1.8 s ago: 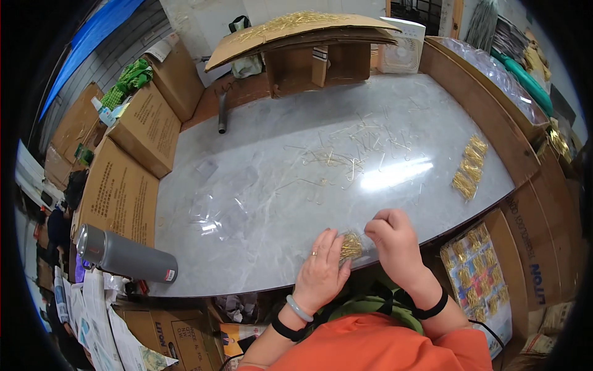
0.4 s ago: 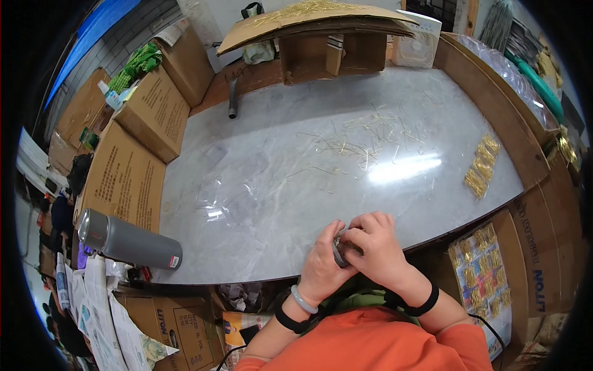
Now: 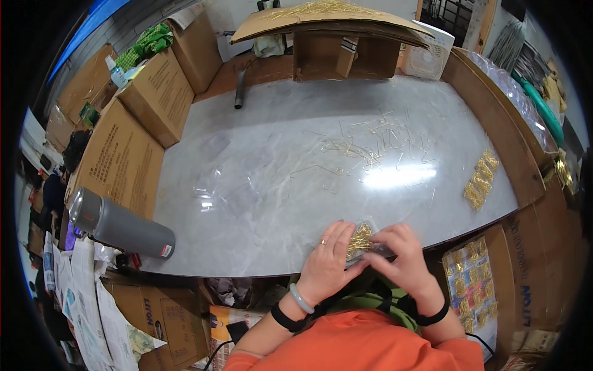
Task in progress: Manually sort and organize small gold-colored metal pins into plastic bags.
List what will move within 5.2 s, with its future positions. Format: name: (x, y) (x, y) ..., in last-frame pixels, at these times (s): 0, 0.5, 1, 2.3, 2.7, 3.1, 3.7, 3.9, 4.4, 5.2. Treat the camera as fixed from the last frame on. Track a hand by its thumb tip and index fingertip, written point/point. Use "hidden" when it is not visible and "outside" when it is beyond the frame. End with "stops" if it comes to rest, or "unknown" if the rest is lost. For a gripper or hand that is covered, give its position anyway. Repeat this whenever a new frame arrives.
clear plastic tray of gold pins: (359, 242) (356, 241) (353, 242) (360, 237) (361, 235) (329, 226) (323, 230) (316, 232) (289, 209) (289, 209)
bunch of loose gold pins: (366, 146) (366, 146) (366, 146) (366, 146) (366, 146) (366, 146) (333, 145) (335, 163) (351, 201) (376, 216)
left hand: (364, 261)/(351, 224) (364, 259)/(350, 222) (358, 265)/(341, 221) (360, 265)/(351, 226) (357, 259)/(356, 232) (324, 254)/(325, 231) (329, 260)/(327, 235) (321, 260)/(321, 236) (331, 268)/(325, 245) (367, 248)/(351, 216)
right hand: (367, 257)/(374, 240) (361, 257)/(364, 244) (354, 249)/(362, 232) (349, 247)/(361, 219) (365, 235)/(370, 209) (391, 203)/(406, 174) (331, 194)/(331, 166) (349, 199)/(340, 180) (364, 233)/(362, 204) (371, 238)/(380, 214)

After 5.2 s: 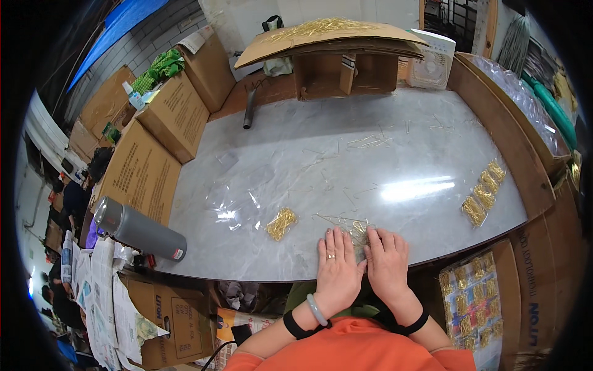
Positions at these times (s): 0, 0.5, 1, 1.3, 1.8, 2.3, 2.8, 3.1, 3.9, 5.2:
bunch of loose gold pins: (358, 232) (327, 246) (333, 246) (322, 248) (349, 250) (361, 252) (354, 256) (351, 257) (368, 251) (368, 247)
left hand: (360, 262)/(343, 231) (333, 268)/(307, 225) (341, 260)/(333, 225) (334, 254)/(323, 220) (356, 266)/(343, 225) (349, 257)/(349, 223) (345, 257)/(343, 216) (339, 265)/(341, 225) (354, 263)/(350, 227) (345, 254)/(344, 223)
right hand: (363, 253)/(372, 229) (343, 263)/(335, 238) (359, 209)/(367, 181) (355, 262)/(336, 227) (386, 248)/(385, 237) (359, 257)/(364, 230) (354, 260)/(355, 237) (355, 259)/(354, 236) (357, 257)/(357, 231) (373, 253)/(372, 224)

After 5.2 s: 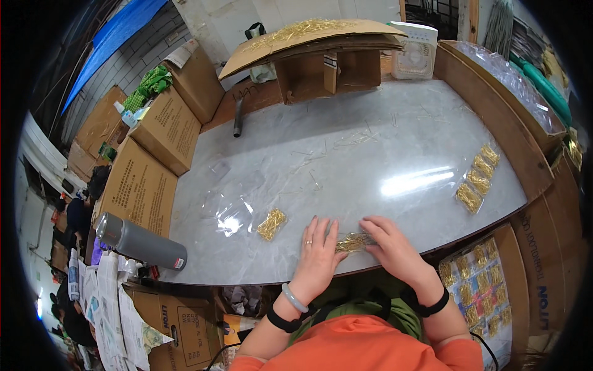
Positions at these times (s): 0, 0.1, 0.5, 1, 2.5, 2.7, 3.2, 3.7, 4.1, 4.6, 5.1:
clear plastic tray of gold pins: (271, 224) (271, 224) (271, 224) (271, 224) (271, 224) (271, 224) (271, 224) (275, 221) (285, 254) (324, 292) (321, 277)
bunch of loose gold pins: (353, 242) (356, 242) (348, 242) (340, 248) (348, 252) (351, 250) (342, 250) (334, 250) (338, 249) (325, 281) hidden
left hand: (341, 251)/(336, 220) (342, 254)/(337, 224) (339, 254)/(339, 224) (338, 259)/(333, 220) (338, 259)/(345, 234) (336, 259)/(342, 236) (341, 258)/(340, 228) (259, 233)/(260, 239) (267, 260)/(272, 264) (310, 289)/(315, 294) (306, 274)/(312, 277)
right hand: (368, 249)/(364, 220) (373, 251)/(374, 221) (354, 255)/(345, 212) (349, 258)/(338, 228) (346, 263)/(350, 229) (354, 262)/(351, 231) (356, 255)/(348, 239) (354, 256)/(345, 240) (357, 255)/(348, 241) (343, 286)/(332, 272) (333, 277)/(328, 267)

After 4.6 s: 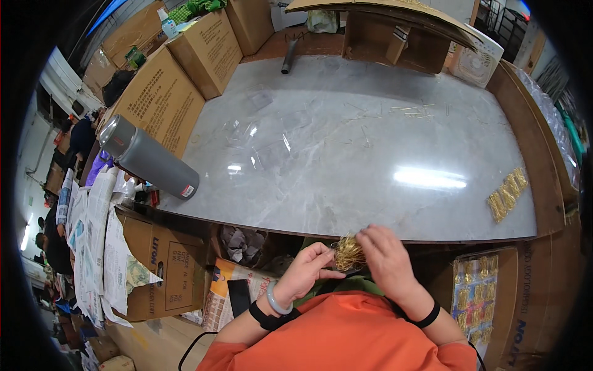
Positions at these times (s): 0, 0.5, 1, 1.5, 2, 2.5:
clear plastic tray of gold pins: (347, 256) (353, 238) (366, 204) (376, 209) stops
left hand: (331, 250)/(333, 256) (336, 231)/(340, 237) (360, 215)/(351, 184) (372, 227)/(371, 182) (375, 232)/(373, 198) (376, 233)/(377, 196)
right hand: (368, 254)/(363, 236) (365, 241)/(365, 229) (379, 205)/(383, 184) (379, 217)/(390, 187) (398, 210)/(405, 191) (387, 212)/(391, 199)

